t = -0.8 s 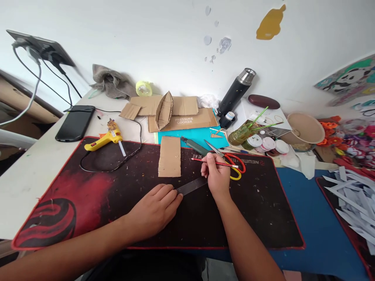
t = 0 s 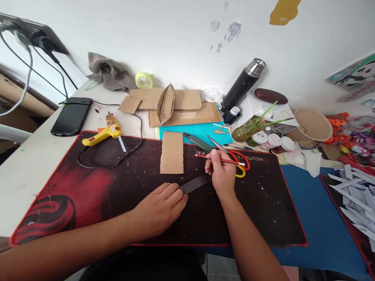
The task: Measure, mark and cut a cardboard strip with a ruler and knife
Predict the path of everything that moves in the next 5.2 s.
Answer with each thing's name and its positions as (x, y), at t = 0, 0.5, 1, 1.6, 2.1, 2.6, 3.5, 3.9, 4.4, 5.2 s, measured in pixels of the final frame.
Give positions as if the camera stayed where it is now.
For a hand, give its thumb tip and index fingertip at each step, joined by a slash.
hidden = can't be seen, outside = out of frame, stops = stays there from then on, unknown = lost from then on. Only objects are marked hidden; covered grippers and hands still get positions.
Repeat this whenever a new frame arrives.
red pencil: (220, 160) (217, 160) (197, 165) (186, 152) stops
small rectangular cardboard piece: (172, 153) (172, 153) (172, 153) (171, 158) (172, 160) (167, 159) (158, 160) (161, 158) (162, 157) (162, 155)
dark green utility knife: (200, 144) (200, 144) (200, 144) (200, 144) (201, 145) (207, 147) (192, 148) (175, 153) (168, 147) (168, 146)
left hand: (180, 205)/(187, 197) (181, 204)/(187, 198) (182, 205)/(188, 199) (162, 152)/(186, 150) (162, 156)/(186, 155) (163, 169)/(171, 149) (161, 176)/(160, 149) (160, 174)/(166, 163) stops
right hand: (213, 148)/(207, 159) (210, 150)/(204, 160) (195, 161)/(186, 156) (202, 154)/(190, 147) (205, 151)/(201, 143) (215, 150)/(211, 146) (192, 156)/(196, 157) (188, 161)/(187, 162) (182, 161)/(182, 160) (183, 163)/(182, 158)

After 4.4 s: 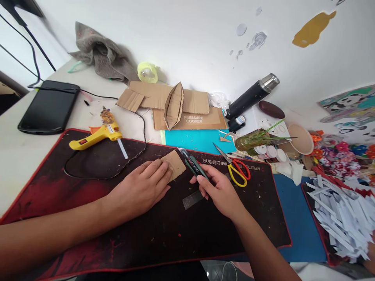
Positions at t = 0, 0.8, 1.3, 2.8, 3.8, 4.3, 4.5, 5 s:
clear plastic ruler: (195, 198) (195, 198) (195, 198) (195, 198) (200, 194) (205, 205) (205, 207) (179, 179)
small rectangular cardboard piece: (170, 166) (170, 164) (170, 165) (169, 164) (160, 178) stops
dark green utility knife: (196, 168) (191, 163) (191, 173) (182, 169) (205, 166) (211, 163) stops
left hand: (167, 185)/(172, 171) (166, 188)/(171, 171) (165, 188)/(171, 171) (166, 185)/(172, 168) (193, 210)/(189, 190) (184, 199)/(188, 197) (181, 199)/(185, 203) (161, 161)/(163, 163)
right hand: (195, 174)/(191, 170) (195, 175)/(190, 168) (197, 183)/(190, 166) (193, 180)/(186, 164) (203, 168)/(199, 154) (205, 163)/(203, 151) stops

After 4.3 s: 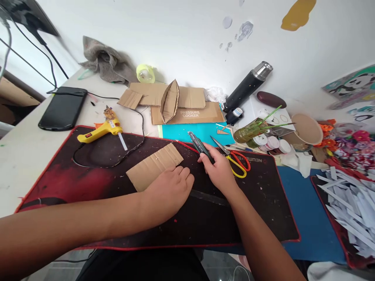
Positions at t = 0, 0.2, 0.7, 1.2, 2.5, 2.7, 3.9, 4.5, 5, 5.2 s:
clear plastic ruler: (203, 196) (203, 197) (176, 169) (175, 164) (170, 162) stops
small rectangular cardboard piece: (154, 166) (154, 166) (154, 166) (170, 156) stops
left hand: (181, 188)/(184, 187) (177, 188)/(180, 191) (157, 150)/(159, 154) (168, 170)/(175, 163) (162, 170)/(171, 160) stops

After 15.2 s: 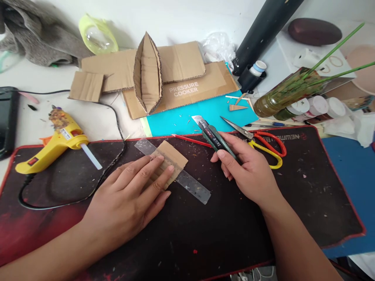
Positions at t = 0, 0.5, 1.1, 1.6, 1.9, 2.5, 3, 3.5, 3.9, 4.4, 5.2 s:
dark green utility knife: (215, 139) (215, 139) (215, 139) (215, 140) (215, 139) (217, 139) (199, 159) (191, 169) (191, 168) (185, 165) (181, 162)
right hand: (217, 150)/(212, 133) (217, 150)/(213, 133) (217, 150)/(211, 134) (217, 150)/(212, 133) (217, 149)/(212, 133) (218, 148)/(213, 132) (203, 168)/(194, 147) (199, 182)/(188, 157) (199, 182)/(187, 158) (199, 181)/(188, 156) (203, 180)/(183, 153)

